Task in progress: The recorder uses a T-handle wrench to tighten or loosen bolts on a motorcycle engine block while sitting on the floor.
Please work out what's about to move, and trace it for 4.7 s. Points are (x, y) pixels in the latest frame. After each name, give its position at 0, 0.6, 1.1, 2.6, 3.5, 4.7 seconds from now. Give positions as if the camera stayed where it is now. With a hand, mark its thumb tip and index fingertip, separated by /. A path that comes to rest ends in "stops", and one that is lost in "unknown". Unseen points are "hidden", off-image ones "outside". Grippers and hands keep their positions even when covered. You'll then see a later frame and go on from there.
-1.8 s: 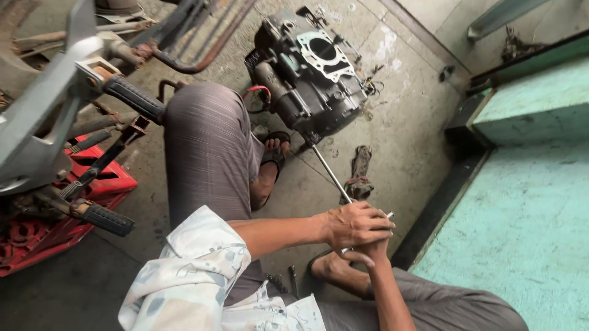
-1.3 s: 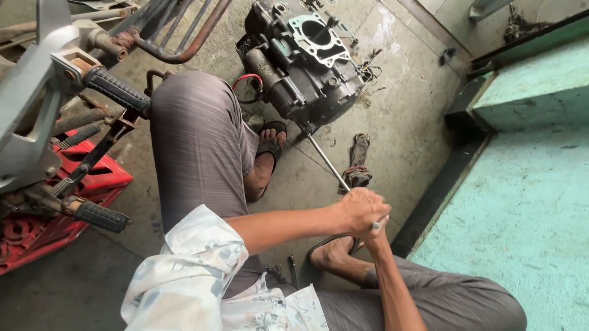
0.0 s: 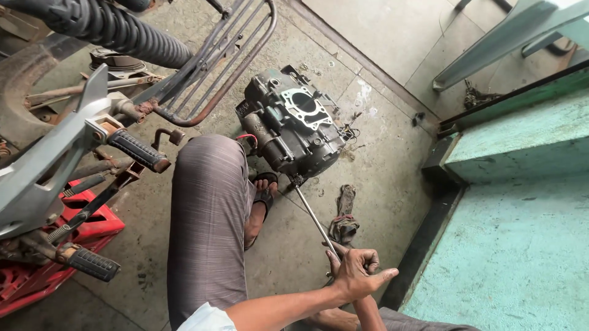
left hand: (394, 273)/(370, 274) (377, 265)/(360, 272) (374, 272)/(355, 279) (379, 277)/(371, 274) (362, 305)/(344, 301) (365, 285)/(357, 275)
right hand: (324, 268)/(328, 256) (333, 266)/(339, 253) (330, 252)/(340, 242) (340, 258)/(339, 246) (348, 254)/(341, 229) (335, 266)/(339, 260)

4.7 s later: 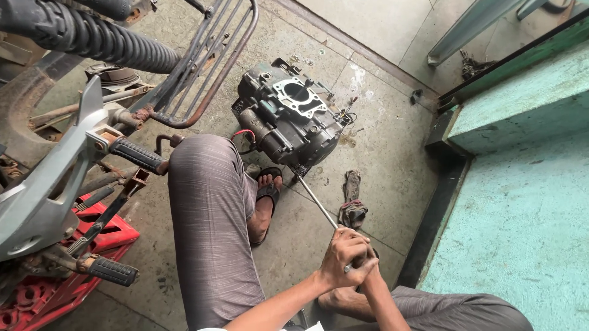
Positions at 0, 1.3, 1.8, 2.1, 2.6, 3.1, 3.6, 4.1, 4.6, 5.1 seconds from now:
steel T-handle wrench: (332, 222) (333, 219) (338, 216) (335, 217) (338, 214) (342, 213) (340, 213) (340, 215) (337, 206) (336, 205)
left hand: (374, 266)/(365, 257) (376, 264)/(371, 229) (376, 258)/(361, 220) (341, 216)/(340, 218) (345, 218)/(352, 226) (352, 218)/(356, 226) (350, 218)/(350, 234) (351, 218)/(350, 232) (348, 213)/(350, 218) (351, 211)/(350, 217)
right hand: (346, 252)/(349, 246) (344, 250)/(346, 246) (357, 222)/(344, 231) (353, 226)/(346, 235) (364, 220)/(351, 236) (379, 245)/(368, 220) (354, 233)/(357, 214) (357, 238)/(357, 217) (367, 238)/(358, 215) (354, 225)/(356, 215)

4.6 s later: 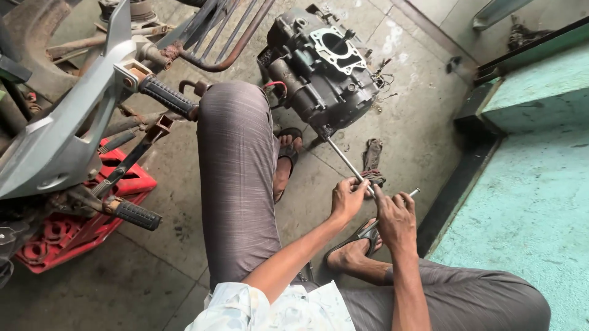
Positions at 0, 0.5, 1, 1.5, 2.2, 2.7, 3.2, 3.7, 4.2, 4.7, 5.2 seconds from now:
steel T-handle wrench: (356, 174) (355, 172) (357, 173) (357, 174) (354, 184) (350, 191) (353, 190) (355, 184) (356, 186) (350, 183) (356, 180)
left hand: (366, 181)/(367, 187) (369, 180)/(367, 186) (369, 177)/(369, 183) (367, 181)/(350, 170) (399, 224)/(397, 207) (400, 224)/(391, 218) (409, 222)/(405, 210) (348, 170)/(327, 155) (351, 170)/(337, 151) (349, 173)/(340, 158) (353, 178)/(347, 163)
right hand: (384, 208)/(378, 184) (373, 194)/(376, 184) (376, 190)/(375, 192) (371, 202)/(369, 187) (361, 219)/(371, 210) (354, 227)/(359, 215) (361, 223)/(365, 209) (366, 200)/(365, 194) (377, 194)/(356, 205) (366, 210)/(353, 211) (369, 207)/(369, 192)

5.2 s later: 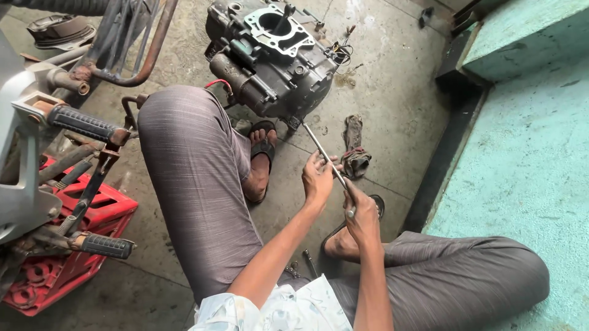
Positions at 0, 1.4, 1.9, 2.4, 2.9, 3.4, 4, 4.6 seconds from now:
left hand: (330, 164)/(322, 149) (335, 170)/(323, 151) (354, 184)/(348, 150) (381, 201)/(383, 181) (376, 196)/(377, 186) (373, 188)/(374, 182) (387, 200)/(370, 193) (384, 189)/(368, 193)
right hand: (348, 194)/(346, 178) (347, 179)/(345, 166) (351, 174)/(349, 168) (347, 182)/(354, 171) (344, 185)/(352, 176) (346, 183)/(344, 178) (354, 185)/(349, 178) (347, 183)/(345, 181)

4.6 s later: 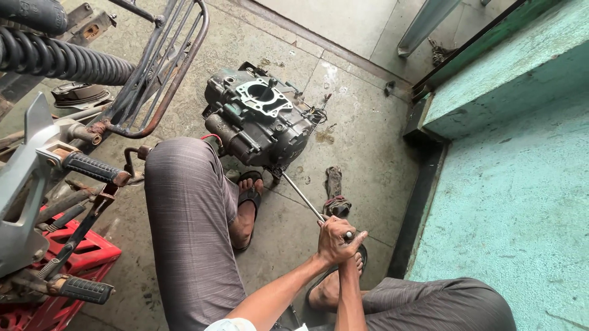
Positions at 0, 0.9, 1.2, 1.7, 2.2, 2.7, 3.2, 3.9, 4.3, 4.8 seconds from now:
steel T-handle wrench: (316, 211) (318, 211) (325, 206) (330, 224) (324, 201) (322, 194) (323, 188) (319, 180) stops
left hand: (366, 236)/(352, 240) (355, 254)/(363, 223) (325, 246)/(340, 219) (308, 226)/(309, 223) (305, 211)/(310, 201) (301, 201)/(318, 182) (311, 204)/(318, 181) (311, 198)/(313, 176) stops
right hand: (335, 233)/(333, 232) (331, 223)/(331, 218) (354, 210)/(342, 219) (367, 219)/(351, 233) (364, 207)/(346, 215) (330, 212)/(331, 207) (336, 206)/(338, 196) (334, 202)/(337, 191) stops

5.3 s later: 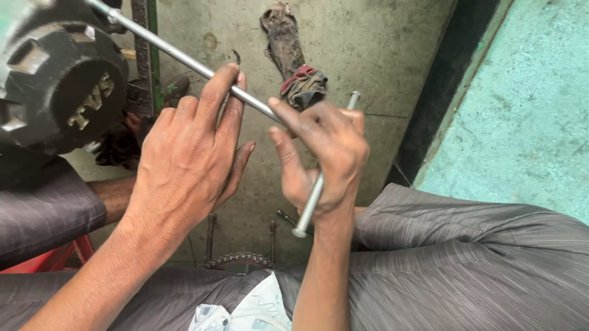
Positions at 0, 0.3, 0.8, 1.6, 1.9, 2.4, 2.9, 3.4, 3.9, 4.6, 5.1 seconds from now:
steel T-handle wrench: (237, 92) (239, 84) (242, 89) (190, 162) (196, 138) (204, 105) (232, 108) (261, 84) (296, 78) (279, 90) (271, 107)
left hand: (243, 138)/(227, 75) (242, 144)/(233, 77) (226, 154)/(231, 89) (213, 194)/(208, 158) (223, 176)/(219, 147) (246, 164)/(233, 126) (255, 194)/(244, 152) (233, 171)/(241, 140) (282, 204)/(293, 179) (308, 205)/(360, 177) (325, 220)/(323, 204)
right hand: (272, 130)/(277, 100) (275, 108)/(274, 85) (334, 78)/(275, 109) (241, 222)/(208, 186) (255, 208)/(219, 175) (278, 173)/(239, 142) (285, 148)/(252, 107) (351, 133)/(315, 94) (335, 125)/(343, 106) (337, 128)/(344, 98) (328, 140)/(342, 109)

